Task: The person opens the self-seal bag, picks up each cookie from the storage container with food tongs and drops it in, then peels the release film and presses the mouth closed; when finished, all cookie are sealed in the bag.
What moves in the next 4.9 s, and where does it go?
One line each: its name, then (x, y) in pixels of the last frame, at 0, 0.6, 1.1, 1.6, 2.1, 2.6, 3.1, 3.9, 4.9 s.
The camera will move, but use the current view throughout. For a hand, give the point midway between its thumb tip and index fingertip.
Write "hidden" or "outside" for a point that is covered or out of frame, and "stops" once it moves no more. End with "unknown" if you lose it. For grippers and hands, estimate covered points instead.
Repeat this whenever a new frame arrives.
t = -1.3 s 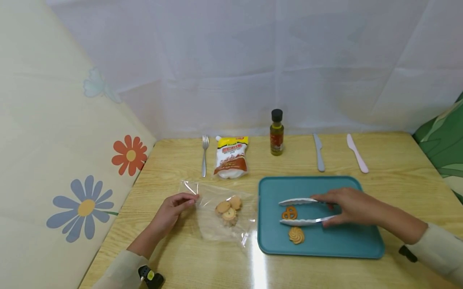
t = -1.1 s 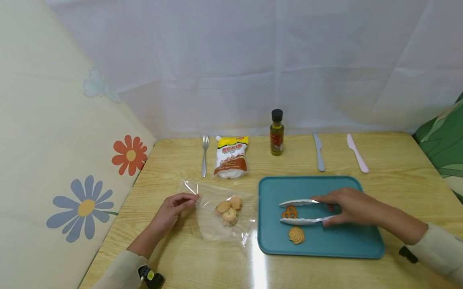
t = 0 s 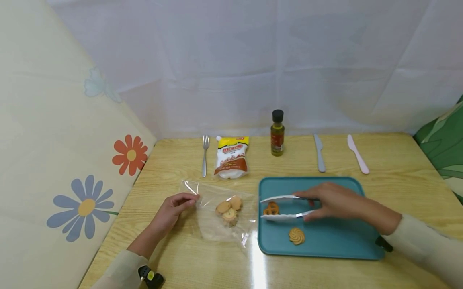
white-tipped food tongs: (301, 206) (279, 204) (258, 204) (251, 204) (255, 205) (266, 207) (283, 210) (314, 220) (330, 231)
pretzel-shaped cookie: (271, 210) (249, 208) (230, 207) (224, 207) stops
right hand: (282, 206) (259, 205) (240, 204) (233, 204) (236, 206) (250, 207) (267, 210) (295, 218) (312, 228)

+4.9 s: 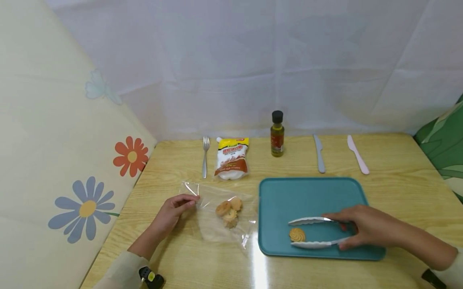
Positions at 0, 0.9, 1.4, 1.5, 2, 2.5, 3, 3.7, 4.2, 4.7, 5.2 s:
white-tipped food tongs: (331, 231) (330, 229) (323, 222) (320, 221) (306, 212) (289, 207) (265, 205) (253, 203) (257, 203) (269, 204) (292, 204)
round swirl cookie: (297, 235) (296, 232) (290, 225) (288, 223) (273, 214) (256, 211) (235, 208) (223, 205) stops
right hand: (312, 228) (312, 227) (305, 221) (303, 219) (288, 211) (270, 207) (249, 204) (236, 203) (240, 204) (255, 204) (275, 204)

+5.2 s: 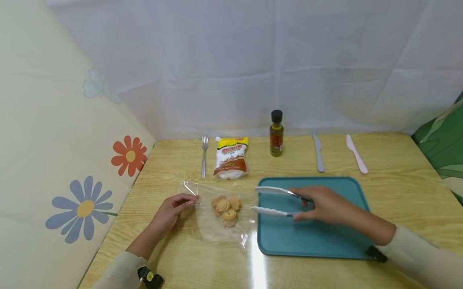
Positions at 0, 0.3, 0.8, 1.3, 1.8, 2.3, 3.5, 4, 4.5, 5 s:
white-tipped food tongs: (292, 204) (306, 205) (338, 201) (357, 201) (378, 201) (404, 210) (413, 213) (418, 215) stops
right hand: (274, 203) (288, 203) (315, 195) (332, 195) (354, 191) (384, 194) (397, 199) (398, 204) (397, 191) (327, 177)

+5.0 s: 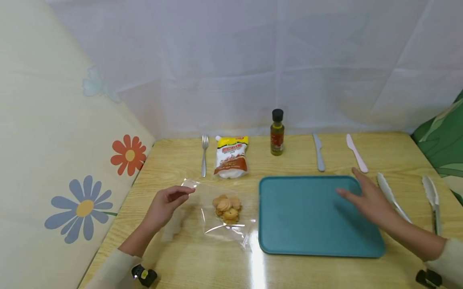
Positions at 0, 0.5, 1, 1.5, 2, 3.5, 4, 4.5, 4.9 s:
left hand: (179, 192) (216, 187) (243, 194) (241, 196) (238, 190) stops
right hand: (328, 177) (258, 186) (242, 197) (244, 196) (240, 186) (236, 189) (236, 189) (237, 188) (239, 186)

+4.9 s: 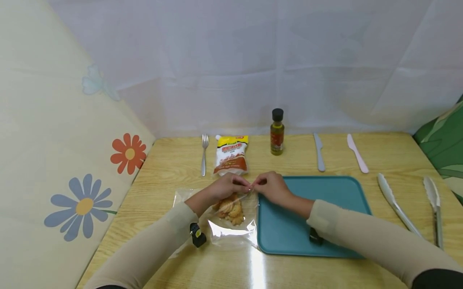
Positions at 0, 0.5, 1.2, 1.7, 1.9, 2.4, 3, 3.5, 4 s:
thin clear release film strip: hidden hidden hidden hidden hidden (262, 212) (265, 217) (271, 217) (282, 214)
right hand: (238, 186) (240, 185) (240, 185) (243, 192) (246, 196) (256, 204) (266, 209) (277, 208) (295, 201)

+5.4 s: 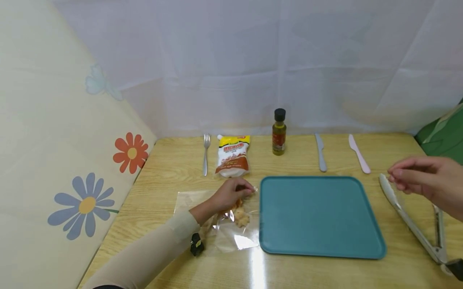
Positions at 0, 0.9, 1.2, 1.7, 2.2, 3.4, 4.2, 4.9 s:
thin clear release film strip: (390, 199) (386, 206) (384, 206) (386, 209) (392, 218) stops
left hand: (238, 191) (238, 191) (238, 191) (238, 191) (238, 191) (238, 190) (235, 186) (226, 177)
right hand: (371, 171) (359, 176) (356, 177) (356, 172) (332, 175) (242, 233) (237, 243) (240, 234)

